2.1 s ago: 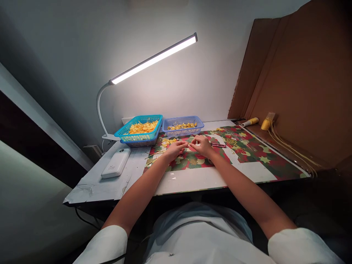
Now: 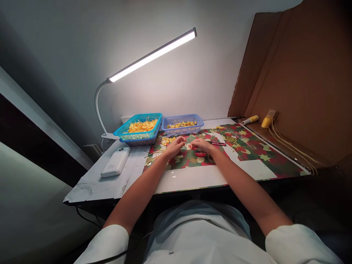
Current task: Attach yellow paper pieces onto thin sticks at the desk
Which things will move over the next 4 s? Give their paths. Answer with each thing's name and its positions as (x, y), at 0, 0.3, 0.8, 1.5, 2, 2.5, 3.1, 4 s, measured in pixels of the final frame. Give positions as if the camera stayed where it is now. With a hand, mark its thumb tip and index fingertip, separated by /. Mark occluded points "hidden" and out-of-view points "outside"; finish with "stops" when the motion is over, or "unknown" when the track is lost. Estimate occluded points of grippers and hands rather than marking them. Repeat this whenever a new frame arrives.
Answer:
left hand: (185, 144)/(185, 142) (185, 143)/(185, 143) (185, 144)/(184, 143) (187, 147)/(184, 150) stops

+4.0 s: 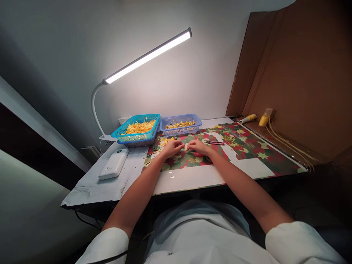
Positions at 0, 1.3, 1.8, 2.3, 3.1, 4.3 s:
small red snips: (216, 143) (216, 143) (216, 143) (216, 143) (209, 143) (183, 149)
thin stick with yellow paper piece: (186, 147) (184, 146) (183, 145) (176, 145) stops
left hand: (186, 145)/(183, 150) (180, 146)/(175, 149) (180, 142)/(174, 148) (175, 140)/(170, 146) (176, 135)/(170, 142) (177, 135)/(171, 142)
right hand: (188, 148)/(188, 151) (189, 148)/(192, 150) (192, 146)/(194, 148) (194, 143)/(194, 146) (209, 146)/(213, 146) (184, 150)/(183, 152)

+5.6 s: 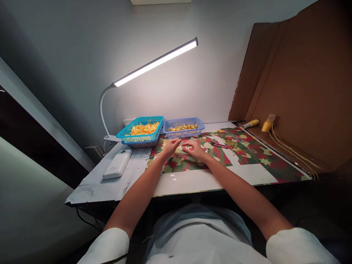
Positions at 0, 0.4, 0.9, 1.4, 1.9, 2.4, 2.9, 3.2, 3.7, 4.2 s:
thin stick with yellow paper piece: (180, 147) (180, 147) (179, 148) (179, 149) (185, 150) (203, 134) hidden hidden hidden hidden
yellow paper flower piece on a stem: hidden hidden hidden hidden hidden (169, 145) (177, 141) (187, 142) stops
left hand: (182, 139)/(176, 146) (183, 140)/(177, 146) (182, 141)/(175, 147) (180, 142)/(179, 146) (188, 149)/(186, 154) (169, 146)/(167, 146) (178, 137)/(177, 142) (187, 141)/(186, 144) (187, 145)/(185, 143) (185, 142)/(186, 145)
right hand: (183, 148)/(183, 146) (184, 148)/(183, 147) (193, 142)/(193, 147) (202, 140)/(201, 142) (185, 151)/(185, 152) (202, 134)/(201, 134) (192, 143)/(192, 144) (187, 145)/(187, 146) (188, 147)/(188, 148) (190, 146)/(189, 147)

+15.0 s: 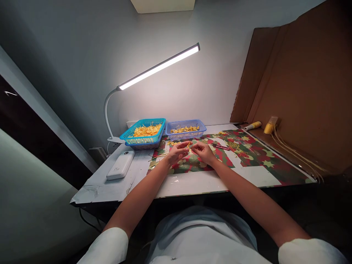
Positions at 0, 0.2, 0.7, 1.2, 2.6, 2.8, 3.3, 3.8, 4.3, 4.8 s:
right hand: (190, 148)/(191, 150) (190, 149)/(191, 150) (191, 150)/(191, 151) (191, 154)/(189, 154) (192, 155)/(191, 157) stops

